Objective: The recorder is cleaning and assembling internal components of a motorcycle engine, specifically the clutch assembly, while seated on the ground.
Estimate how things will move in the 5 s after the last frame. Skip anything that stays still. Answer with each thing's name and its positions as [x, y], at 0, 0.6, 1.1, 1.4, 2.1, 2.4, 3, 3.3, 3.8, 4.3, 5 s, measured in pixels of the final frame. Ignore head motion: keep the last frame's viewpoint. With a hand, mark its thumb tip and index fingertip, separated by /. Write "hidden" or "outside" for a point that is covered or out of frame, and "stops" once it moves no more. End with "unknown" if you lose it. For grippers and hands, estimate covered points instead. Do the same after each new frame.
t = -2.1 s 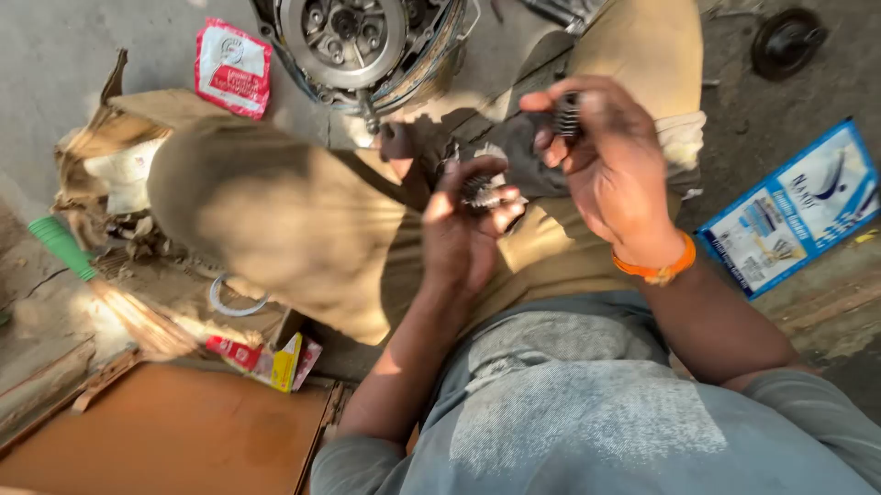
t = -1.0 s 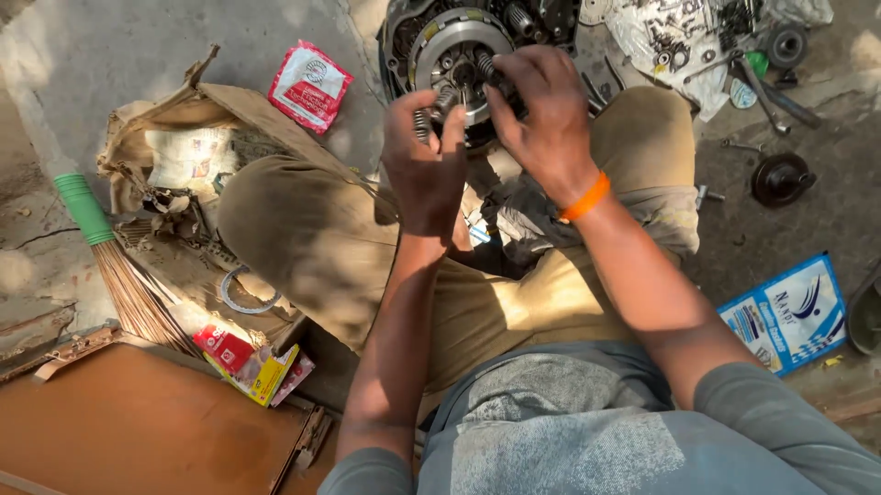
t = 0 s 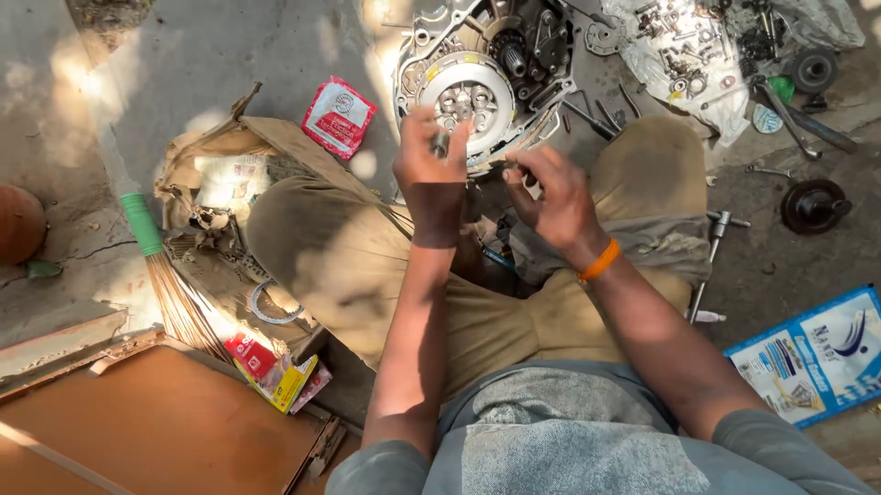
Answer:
steel coil spring: hidden [493, 144] [472, 121] [486, 112] [472, 130] stops
steel coil spring: [440, 142] [452, 180] [441, 160] [419, 162] [440, 137] [442, 136] [441, 136] [441, 136] [441, 136] hidden hidden
left hand: [464, 124]/[434, 110] [439, 169]/[440, 163] [433, 156]/[439, 152] [421, 166]/[418, 139] [449, 154]/[427, 129] [448, 153]/[433, 132] [450, 150]/[433, 136] [447, 152]/[433, 133] [451, 148]/[430, 133] [442, 118]/[429, 94] [440, 112]/[424, 92]
right hand: [509, 173]/[512, 156] [489, 155]/[499, 134] [475, 145]/[480, 104] [490, 123]/[503, 104] [482, 148]/[482, 128] [490, 154]/[493, 130] [477, 147]/[482, 125] [477, 152]/[484, 122] [476, 149]/[485, 124] [474, 114]/[476, 90] [463, 113]/[482, 88]

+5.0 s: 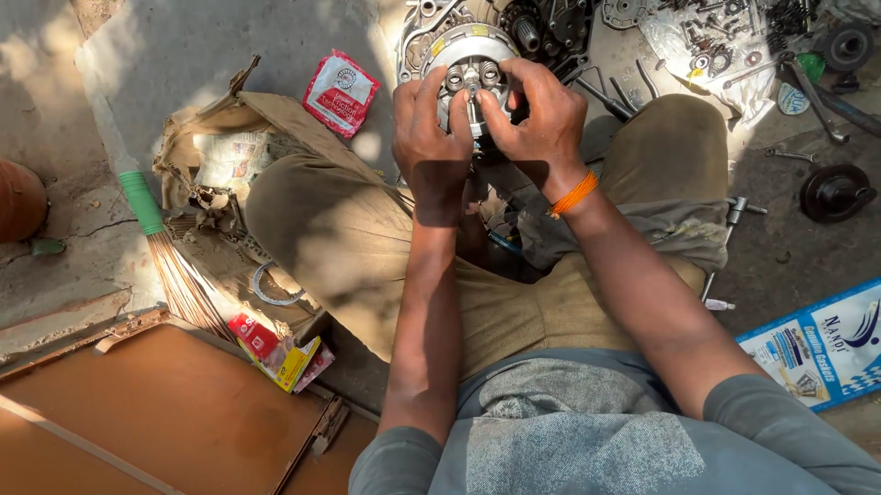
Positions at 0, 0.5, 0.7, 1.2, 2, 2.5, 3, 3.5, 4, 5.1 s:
grey cloth rag: [647, 228] [647, 228] [647, 228] [647, 228] [767, 201] [737, 205] [689, 201] [692, 180] [670, 198] [668, 221]
left hand: [460, 91]/[442, 69] [464, 90]/[448, 75] [466, 88]/[450, 70] [498, 97]/[471, 68] [663, 215]/[683, 189] [662, 189]/[647, 201] [643, 243]/[650, 216] [616, 196]/[631, 180] [612, 205]/[596, 197] [873, 287]/[844, 220]
right hand: [484, 92]/[506, 64] [492, 93]/[511, 68] [498, 94]/[518, 67] [621, 104]/[641, 87] [796, 225]/[779, 223] [785, 262]/[770, 275] [799, 186]/[799, 189] outside/[832, 0] [781, 13]/[778, 14] [739, 210]/[701, 175]

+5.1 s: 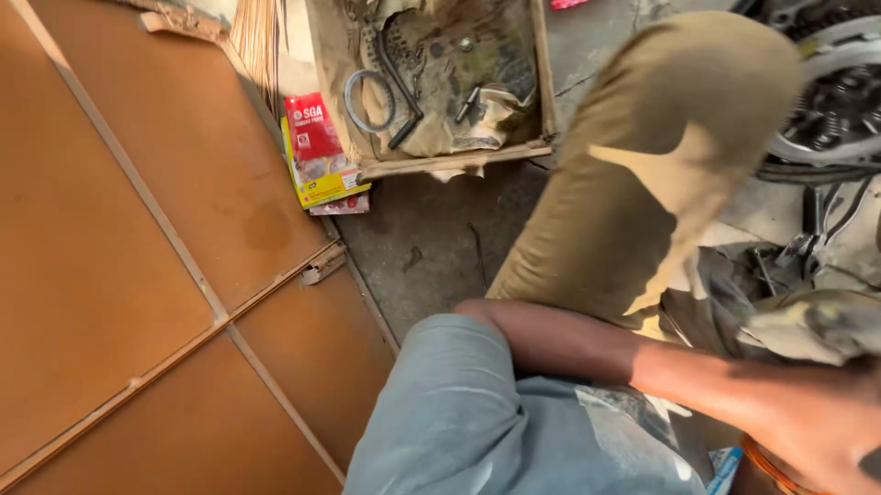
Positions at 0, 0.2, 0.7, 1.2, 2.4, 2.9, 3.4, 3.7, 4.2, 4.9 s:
grey cloth rag: [785, 323] [779, 325] outside [854, 323] [829, 333] [832, 341] [810, 331] [816, 329] [720, 318] [808, 308]
left hand: outside outside/[862, 463] [853, 443]/outside [779, 273]/[781, 284] [837, 333]/[793, 303] [852, 337]/[806, 328] [836, 323]/[782, 305] [841, 325]/[789, 310] [744, 310]/[706, 294] [826, 312]/[790, 291]
right hand: [841, 358]/[829, 308] [878, 334]/[855, 308] outside [778, 353]/[873, 317] outside outside outside outside outside outside

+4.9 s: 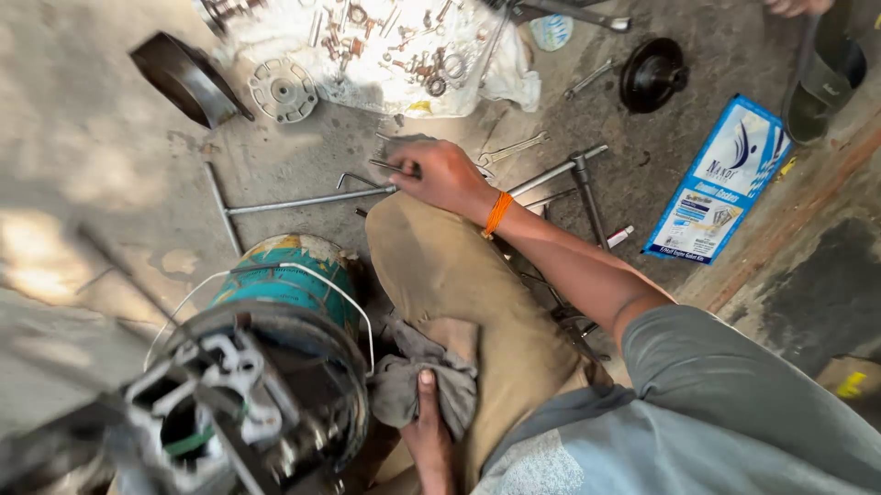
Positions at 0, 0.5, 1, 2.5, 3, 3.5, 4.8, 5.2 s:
grey cloth rag: [424, 378] [421, 407] [548, 437] hidden hidden [371, 407] [479, 474] [483, 476]
left hand: [424, 377]/[414, 367] [448, 411]/[432, 398] [562, 470]/[549, 446] unknown
right hand: [396, 181]/[393, 163] [496, 258]/[493, 259] [470, 323]/[467, 314] [548, 327]/[552, 317] [461, 312]/[464, 309] [507, 340]/[509, 338] [513, 302]/[514, 302] [565, 327]/[567, 315]

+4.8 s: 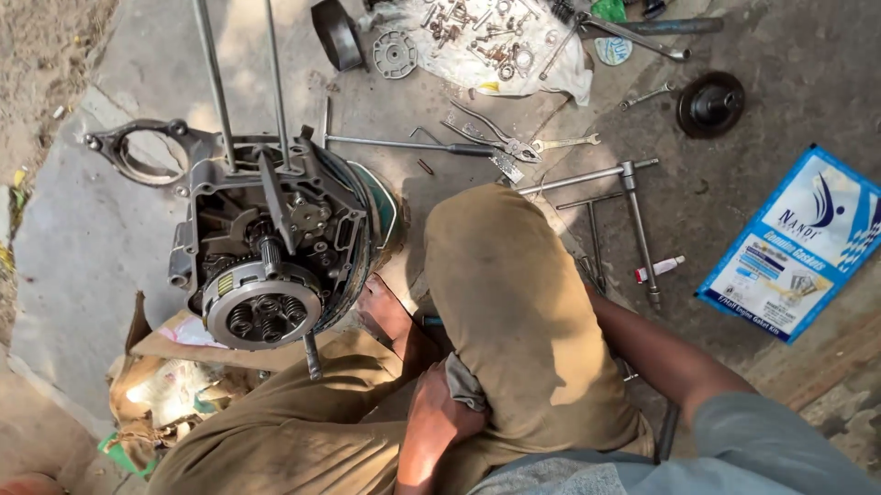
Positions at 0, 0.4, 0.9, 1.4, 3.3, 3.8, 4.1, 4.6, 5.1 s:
grey cloth rag: [464, 382] [467, 385] [479, 358] [447, 350] [441, 285] [443, 273] [441, 267] stops
small metal bolt: hidden hidden hidden hidden hidden outside [525, 26] hidden hidden
left hand: [458, 399]/[457, 371] [477, 411]/[456, 370] [495, 398]/[479, 359] [474, 350]/[460, 352] [465, 307]/[462, 304] [461, 296]/[460, 296] [461, 291]/[462, 291] stops
right hand: [539, 248]/[541, 255] [584, 290]/[589, 282] [567, 278]/[573, 274] [549, 253]/[555, 255] unknown

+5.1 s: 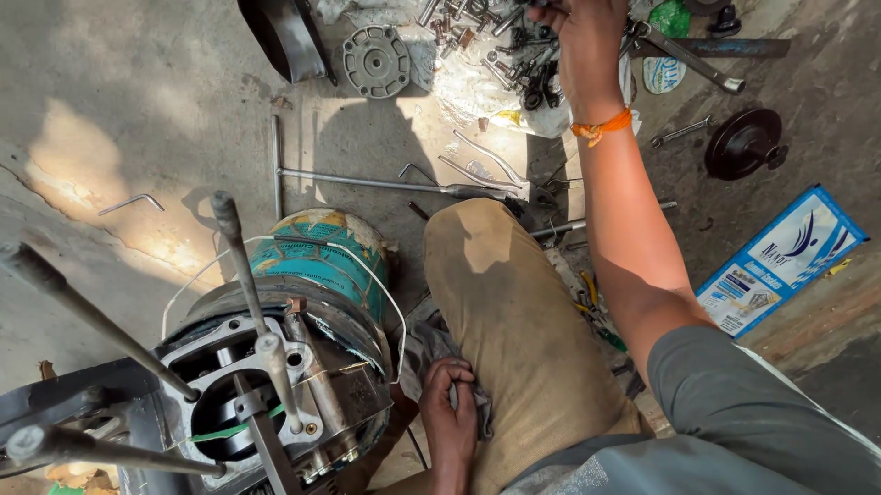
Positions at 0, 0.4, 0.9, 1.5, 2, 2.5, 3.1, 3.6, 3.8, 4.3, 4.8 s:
grey cloth rag: [434, 346] [431, 347] [430, 346] [437, 345] [466, 285] [444, 288] [439, 292] [438, 290] [438, 289] stops
thin steel rod: [612, 69] [612, 69] [612, 69] [612, 69] [612, 69] [607, 80] [600, 92] [608, 92] hidden hidden hidden
left hand: [463, 383]/[466, 380] [462, 383]/[466, 381] [465, 379]/[470, 378] [459, 380]/[467, 368] [514, 259]/[484, 224] [533, 225]/[501, 204] [513, 213]/[484, 198] [508, 208]/[476, 187] [509, 206]/[477, 187] [508, 203]/[480, 190] [508, 202]/[484, 190]
right hand: outside [484, 39]/[484, 22] [473, 94]/[480, 82] [504, 147]/[508, 121] [550, 131]/[553, 118] [575, 78]/[588, 62] [615, 93]/[606, 88] [650, 79]/[632, 72] [603, 73]/[592, 64] [573, 71]/[580, 59] [571, 65]/[582, 59]

